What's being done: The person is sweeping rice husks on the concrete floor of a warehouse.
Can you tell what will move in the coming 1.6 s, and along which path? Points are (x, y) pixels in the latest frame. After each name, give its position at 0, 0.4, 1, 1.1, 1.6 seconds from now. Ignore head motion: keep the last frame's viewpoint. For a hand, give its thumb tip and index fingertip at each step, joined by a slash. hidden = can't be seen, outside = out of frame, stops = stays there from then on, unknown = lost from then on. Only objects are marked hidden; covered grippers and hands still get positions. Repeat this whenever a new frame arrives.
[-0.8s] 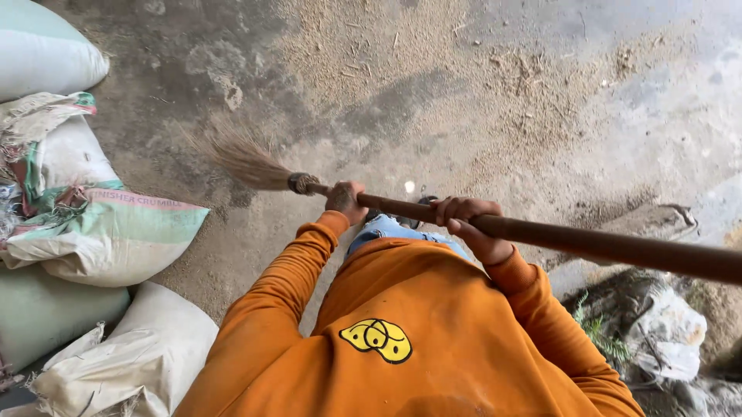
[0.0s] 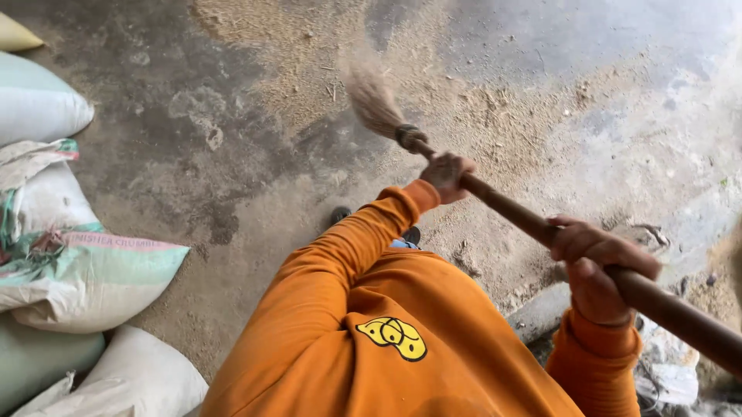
straw broom with long wooden handle: (496, 202) (346, 176) (422, 112) (424, 96) (283, 101)
left hand: (461, 185)/(462, 181) (321, 173)/(318, 171) (422, 128)/(423, 129) (429, 115)/(429, 116) (274, 118)/(273, 117)
right hand: (574, 250)/(573, 259) (379, 185)/(392, 187) (416, 86)/(416, 90) (413, 68)/(416, 81) (303, 71)/(311, 79)

